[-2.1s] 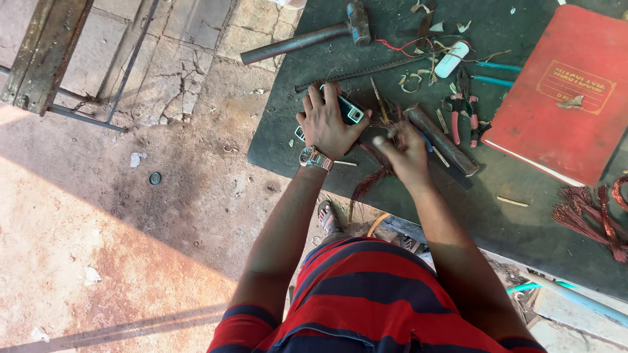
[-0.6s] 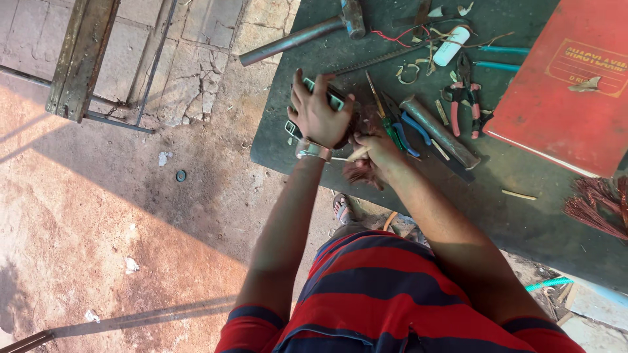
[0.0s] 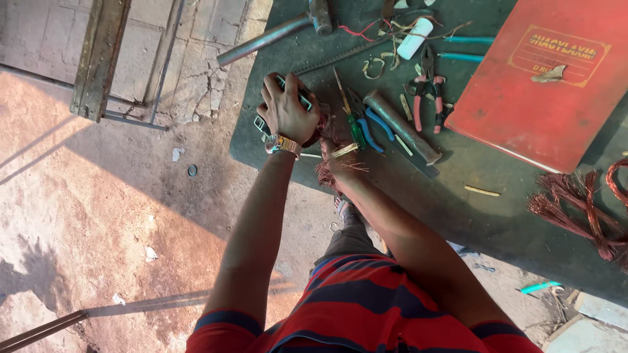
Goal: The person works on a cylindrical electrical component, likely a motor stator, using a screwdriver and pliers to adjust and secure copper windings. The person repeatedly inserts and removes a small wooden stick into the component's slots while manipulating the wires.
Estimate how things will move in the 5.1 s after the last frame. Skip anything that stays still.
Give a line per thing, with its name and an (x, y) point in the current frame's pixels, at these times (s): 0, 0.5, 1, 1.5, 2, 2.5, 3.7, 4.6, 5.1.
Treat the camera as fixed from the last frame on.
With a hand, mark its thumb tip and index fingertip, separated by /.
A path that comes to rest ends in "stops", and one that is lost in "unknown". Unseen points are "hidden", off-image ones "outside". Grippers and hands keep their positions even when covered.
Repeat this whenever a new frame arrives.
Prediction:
bundle of copper wire: (331, 165) (474, 184) (452, 144) (385, 151) (365, 157) (387, 164) (374, 145) (383, 183) (391, 172)
small wooden stick: (344, 150) (517, 238) (455, 184) (396, 132) (341, 84) (381, 106) (432, 127) hidden hidden
left hand: (311, 97)/(298, 83) (326, 100)/(296, 79) (310, 124)/(267, 84) (356, 162)/(358, 137) (331, 122)/(339, 138) (364, 143)/(370, 152) (367, 157)/(363, 156) (378, 200)/(370, 217) (372, 201)/(362, 155)
right hand: (314, 131)/(318, 139) (472, 163)/(473, 176) (466, 127)/(464, 130) (400, 134)/(402, 124) (372, 144)/(377, 141) (385, 141)/(384, 132) (404, 130)/(401, 129) (383, 183)/(365, 135) (403, 146)/(386, 154)

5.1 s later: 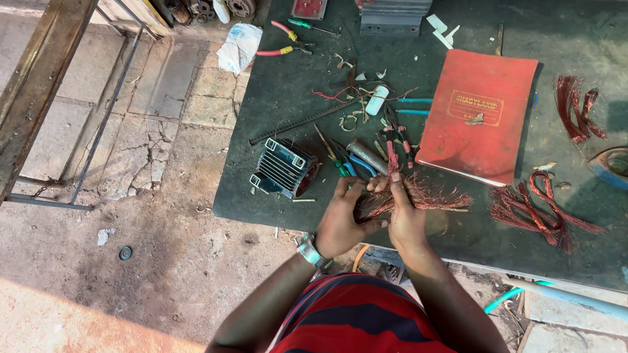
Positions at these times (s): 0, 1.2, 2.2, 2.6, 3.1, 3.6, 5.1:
bundle of copper wire: (394, 199) (385, 204) (434, 214) outside (581, 115) hidden hidden
left hand: (383, 226)/(370, 187) (363, 200)/(383, 214) (383, 209)/(388, 212) (387, 179)/(381, 140) (262, 180)/(244, 166) (313, 178)/(282, 142) (269, 168)/(276, 162)
right hand: (397, 178)/(385, 186) (403, 178)/(381, 191) (438, 214)/(415, 203) (602, 183)/(619, 170) (590, 166)/(577, 118) (482, 139)/(483, 128) (316, 193)/(316, 175)

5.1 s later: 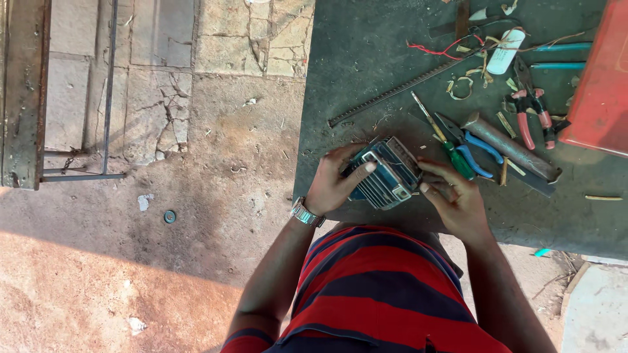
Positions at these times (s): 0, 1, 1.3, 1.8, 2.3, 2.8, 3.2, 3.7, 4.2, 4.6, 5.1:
finned motor stator: (384, 174) (366, 146) (377, 156) stops
left hand: (372, 167)/(371, 153) (394, 184)/(376, 153) (389, 202)/(374, 167) (362, 158)/(343, 138) (340, 156)/(335, 156) (290, 169)/(286, 168) (280, 193)/(275, 192) (289, 181)/(284, 179) (361, 166)/(366, 157) (360, 156)/(354, 162) (362, 143)/(364, 137)
right hand: (422, 187)/(420, 163) (470, 183)/(465, 166) (467, 180)/(461, 164) (454, 185)/(446, 171) (461, 185)/(452, 171) (380, 163)/(383, 155) (367, 159)/(370, 154) (371, 151)/(377, 151) (437, 128)/(444, 128) (464, 134)/(471, 134) (475, 139)/(482, 136)

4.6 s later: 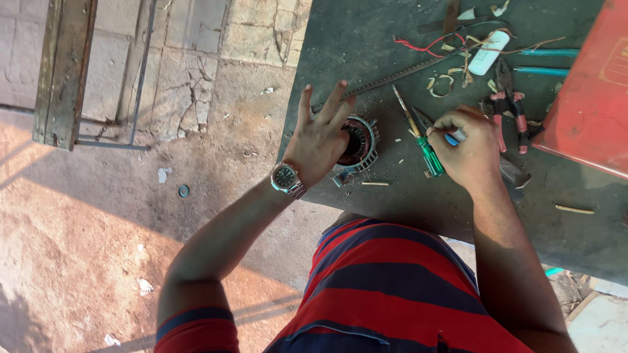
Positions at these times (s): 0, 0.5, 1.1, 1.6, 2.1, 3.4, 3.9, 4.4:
left hand: (334, 143)/(327, 147) (330, 128)/(333, 122) (374, 160)/(378, 146) (324, 141)/(325, 144) (354, 146)/(360, 141) (335, 140)/(329, 140) (343, 142)/(339, 143) (332, 153)/(342, 145)
right hand: (432, 130)/(438, 130) (443, 136)/(450, 134) (381, 164)/(385, 157) (425, 155)/(427, 154) (435, 165)/(438, 164) (436, 171)/(443, 172) (434, 172)/(439, 174) (427, 172)/(434, 175)

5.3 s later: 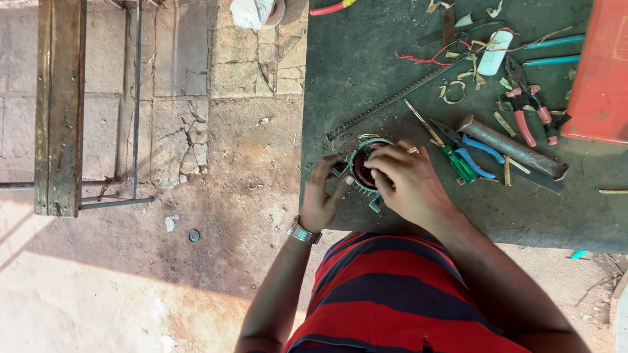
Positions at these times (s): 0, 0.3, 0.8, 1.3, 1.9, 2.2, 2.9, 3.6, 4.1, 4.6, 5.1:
finned motor stator: (372, 168) (382, 182) (384, 193) (384, 194) (387, 191) (386, 191) stops
thin copper wire strand: hidden hidden hidden hidden hidden hidden hidden hidden (393, 185) (393, 181) (390, 203)
left hand: (352, 181)/(343, 159) (366, 215)/(354, 196) (376, 226)/(370, 208) (360, 209)/(355, 209) (403, 226)/(362, 164) (390, 220)/(366, 176) (359, 204)/(356, 201) (388, 204)/(385, 192) (386, 200)/(386, 189) (389, 202)/(382, 192) (382, 193)/(378, 188)
right hand: (377, 172)/(374, 164) (422, 161)/(418, 152) (423, 196)/(412, 174) (408, 189)/(412, 182) (423, 175)/(433, 177) (520, 119)/(525, 116) (395, 201)/(395, 154) (414, 192)/(397, 172) (402, 180)/(397, 172) (409, 165)/(413, 157) (400, 205)/(397, 196)

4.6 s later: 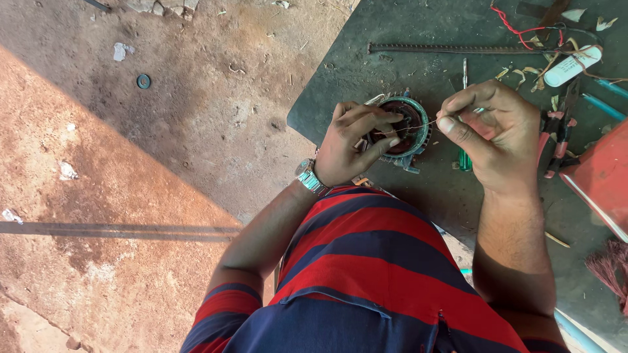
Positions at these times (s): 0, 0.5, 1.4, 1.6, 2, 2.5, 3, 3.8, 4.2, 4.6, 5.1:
thin copper wire strand: (414, 126) (396, 147) (402, 134) (404, 130) (406, 142) (403, 134) (387, 61) (436, 147) (439, 160) (537, 144) (449, 154)
left hand: (394, 146)/(393, 133) (394, 133)/(395, 125) (386, 130)/(385, 124) (390, 138)/(388, 131) (391, 138)/(390, 131) (384, 137)/(381, 129) (387, 89)/(356, 74) (439, 167)/(429, 150) (425, 167)/(421, 161) (428, 153)/(427, 146) (443, 157)/(440, 163)
right hand: (442, 120)/(455, 113) (403, 153)/(408, 144) (402, 143)/(403, 138) (416, 128)/(417, 126) (425, 148)/(426, 146) (429, 135)/(433, 136) (438, 135)/(441, 129) (444, 174)/(451, 145) (461, 160)/(471, 156) (554, 152)/(560, 151) (451, 166)/(460, 155)

